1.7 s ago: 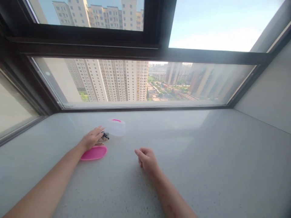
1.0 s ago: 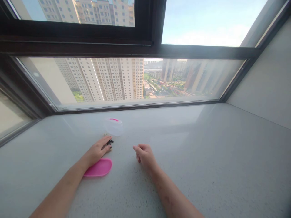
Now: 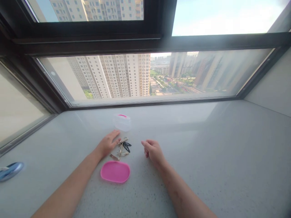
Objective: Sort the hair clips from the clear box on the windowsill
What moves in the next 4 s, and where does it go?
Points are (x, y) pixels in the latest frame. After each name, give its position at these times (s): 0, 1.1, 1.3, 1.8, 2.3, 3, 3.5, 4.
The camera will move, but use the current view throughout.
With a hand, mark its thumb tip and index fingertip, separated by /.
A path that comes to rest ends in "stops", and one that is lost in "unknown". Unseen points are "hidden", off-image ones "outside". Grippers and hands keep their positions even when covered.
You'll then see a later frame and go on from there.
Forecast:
clear plastic box with pink handle: (122, 122) (122, 122) (122, 122) (130, 125) (149, 135) stops
pink oval tray: (115, 172) (115, 172) (115, 172) (115, 172) (115, 172) (111, 184) (122, 187) (122, 187)
bunch of black and cream hair clips: (124, 148) (128, 153) (126, 151) (126, 151) (126, 151) (126, 151) (126, 151) (132, 160)
left hand: (121, 139)/(122, 133) (132, 145)/(134, 142) (120, 131)/(121, 132) (127, 122)/(126, 119) (133, 134)/(131, 128) (119, 145)/(123, 142) (120, 152)/(122, 148) (128, 166)/(133, 164)
right hand: (143, 142)/(148, 150) (142, 142)/(147, 150) (142, 142)/(147, 150) (151, 137)/(152, 147) (166, 135)/(169, 131) (168, 135)/(169, 132) (165, 139)/(164, 138) (133, 161)/(137, 162)

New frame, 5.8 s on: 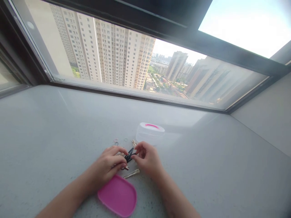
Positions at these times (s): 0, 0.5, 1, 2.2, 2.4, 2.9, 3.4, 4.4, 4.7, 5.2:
pink oval tray: (117, 196) (117, 196) (117, 196) (117, 196) (117, 196) (117, 196) (117, 196) (117, 196) (119, 188) (124, 192)
bunch of black and cream hair clips: (130, 156) (130, 164) stops
brown bunny-shaped hair clip: (124, 167) (118, 150) (113, 148) (114, 142) (111, 139) (108, 138) (111, 136) (138, 176) (126, 157) (116, 146)
brown bunny-shaped hair clip: (134, 143) (135, 145) (136, 147) (134, 151) (133, 153) (130, 153) (130, 153) (140, 147) (139, 149) (140, 154)
left hand: (123, 163)/(127, 169) (118, 148)/(120, 149) (115, 145)/(118, 137) (115, 142)/(116, 143) (114, 141)/(113, 143) (112, 140)/(112, 140) (114, 141)/(116, 140) (136, 181)/(141, 182) (129, 165)/(131, 160) (120, 151)/(120, 144)
right hand: (134, 156)/(135, 150) (138, 153)/(136, 147) (139, 152)/(137, 149) (137, 153)/(132, 151) (136, 154)/(131, 154) (135, 155)/(135, 156) (130, 162)/(132, 151) (141, 154)/(142, 149) (141, 154)/(141, 149) (143, 157)/(142, 150)

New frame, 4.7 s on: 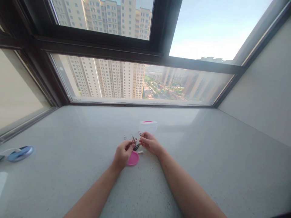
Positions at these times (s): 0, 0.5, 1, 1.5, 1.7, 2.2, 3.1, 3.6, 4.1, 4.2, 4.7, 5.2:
brown bunny-shaped hair clip: (133, 141) (126, 136) (130, 134) (131, 134) (122, 129) (133, 134) (135, 137) stops
left hand: (135, 145)/(136, 144) (129, 138)/(128, 136) (133, 137)/(133, 135) (132, 136)/(132, 134) (126, 133)/(126, 131) (134, 137)/(134, 136) (137, 140)/(137, 139) stops

